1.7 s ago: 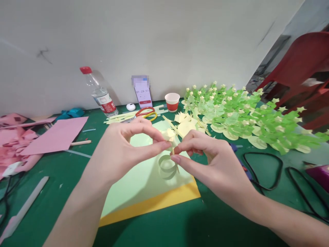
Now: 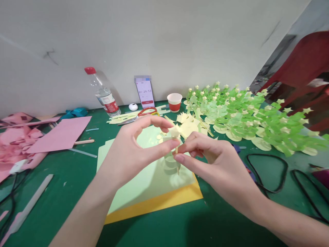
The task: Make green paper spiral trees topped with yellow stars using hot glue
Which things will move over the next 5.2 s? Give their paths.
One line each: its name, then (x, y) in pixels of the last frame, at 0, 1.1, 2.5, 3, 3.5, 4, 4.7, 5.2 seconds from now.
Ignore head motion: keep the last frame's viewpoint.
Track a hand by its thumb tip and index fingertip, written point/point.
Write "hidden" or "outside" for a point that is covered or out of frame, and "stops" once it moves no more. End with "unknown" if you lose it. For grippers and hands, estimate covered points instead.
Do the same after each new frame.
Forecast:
light green paper spiral tree: (173, 155) (182, 140) (181, 164) (186, 141) (199, 139) (202, 134) (212, 133) (220, 136)
blue hot glue gun: (241, 155) hidden (236, 145) (225, 145) (227, 150) (230, 151) (243, 158) (276, 174)
left hand: (175, 140)/(172, 131) (173, 152)/(174, 157) (179, 160)/(182, 163) (184, 141)/(188, 144) (205, 131)/(204, 134) (208, 133)/(204, 132) (220, 137)/(214, 137) (223, 141)/(215, 140)
right hand: (176, 156)/(176, 163) (182, 142)/(186, 148) (242, 160)/(244, 153) (224, 157)/(230, 157) (230, 160)/(229, 160) (231, 160)/(230, 164) (244, 166)/(238, 167) (284, 187)/(271, 178)

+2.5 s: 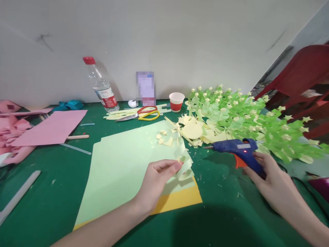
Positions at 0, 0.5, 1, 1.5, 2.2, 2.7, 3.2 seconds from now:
light green paper spiral tree: (184, 167) (189, 142) (202, 141) (205, 136) (216, 135) (224, 139) (236, 125)
blue hot glue gun: (240, 150) (228, 149) (229, 154) (233, 155) (245, 163) (278, 181) (266, 161)
left hand: (182, 162)/(185, 166) (187, 143)/(190, 146) (208, 133)/(207, 136) (211, 135)/(207, 135) (224, 140)/(217, 140) (227, 144)/(219, 143) (224, 123)/(217, 129)
right hand: (244, 165)/(246, 158) (227, 161)/(231, 161) (231, 164)/(230, 164) (233, 164)/(231, 168) (246, 171)/(239, 171) (286, 194)/(270, 185) (278, 179)/(254, 161)

